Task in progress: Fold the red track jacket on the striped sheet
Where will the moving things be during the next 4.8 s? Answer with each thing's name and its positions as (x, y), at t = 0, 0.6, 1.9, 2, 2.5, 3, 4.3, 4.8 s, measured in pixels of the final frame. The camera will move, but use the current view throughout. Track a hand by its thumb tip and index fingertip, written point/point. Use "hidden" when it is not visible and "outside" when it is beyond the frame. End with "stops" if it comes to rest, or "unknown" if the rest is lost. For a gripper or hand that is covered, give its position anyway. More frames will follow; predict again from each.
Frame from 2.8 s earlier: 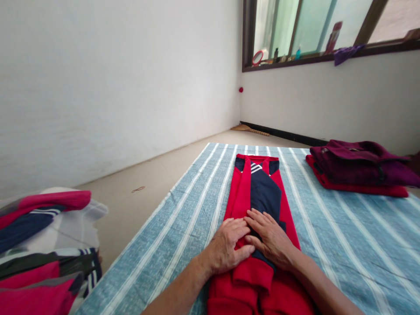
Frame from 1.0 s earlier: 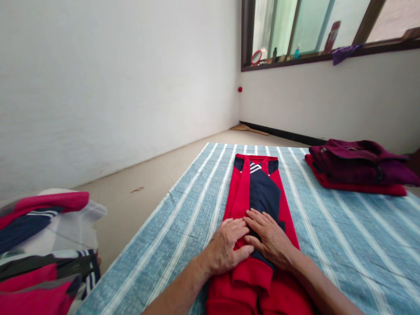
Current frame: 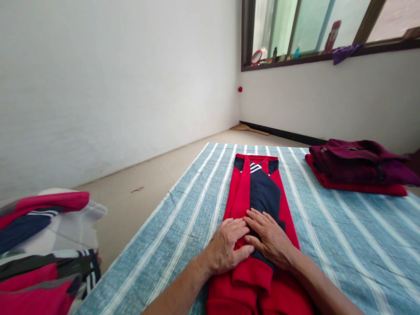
left hand: (253, 250)/(254, 239) (253, 250)/(254, 238) (252, 250)/(254, 238) (252, 250)/(254, 238) (253, 251)/(255, 238) (252, 250)/(254, 238) (252, 249)/(253, 231) (250, 242)/(252, 230)

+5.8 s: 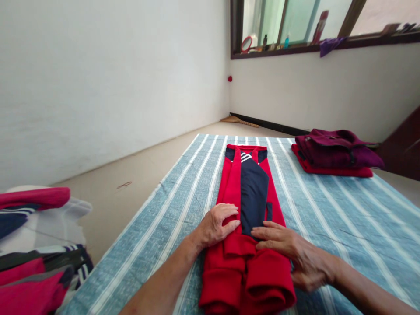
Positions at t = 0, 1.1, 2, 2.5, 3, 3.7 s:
red and navy track jacket: (247, 225) (248, 188) (245, 181) stops
left hand: (239, 224)/(242, 215) (230, 196)/(231, 193) (234, 170)/(234, 171) (231, 166)/(232, 170) (231, 165)/(232, 171) (232, 168)/(231, 174)
right hand: (279, 283)/(253, 252) (266, 179)/(257, 182) (262, 168)/(256, 173) (261, 170)/(259, 175) (262, 169)/(261, 179) (262, 171)/(262, 178)

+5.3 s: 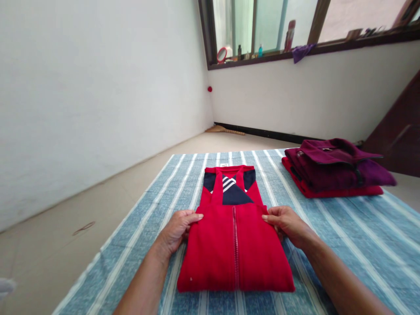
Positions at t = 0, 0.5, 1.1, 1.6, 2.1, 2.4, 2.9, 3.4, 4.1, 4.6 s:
right hand: (260, 217)/(271, 224) (260, 218)/(269, 224) (262, 221)/(268, 227) (262, 221)/(269, 226) (261, 221)/(267, 226) (261, 219)/(268, 227) (263, 212)/(254, 209) (261, 215)/(252, 218) (261, 221)/(251, 224) (265, 246)/(249, 219)

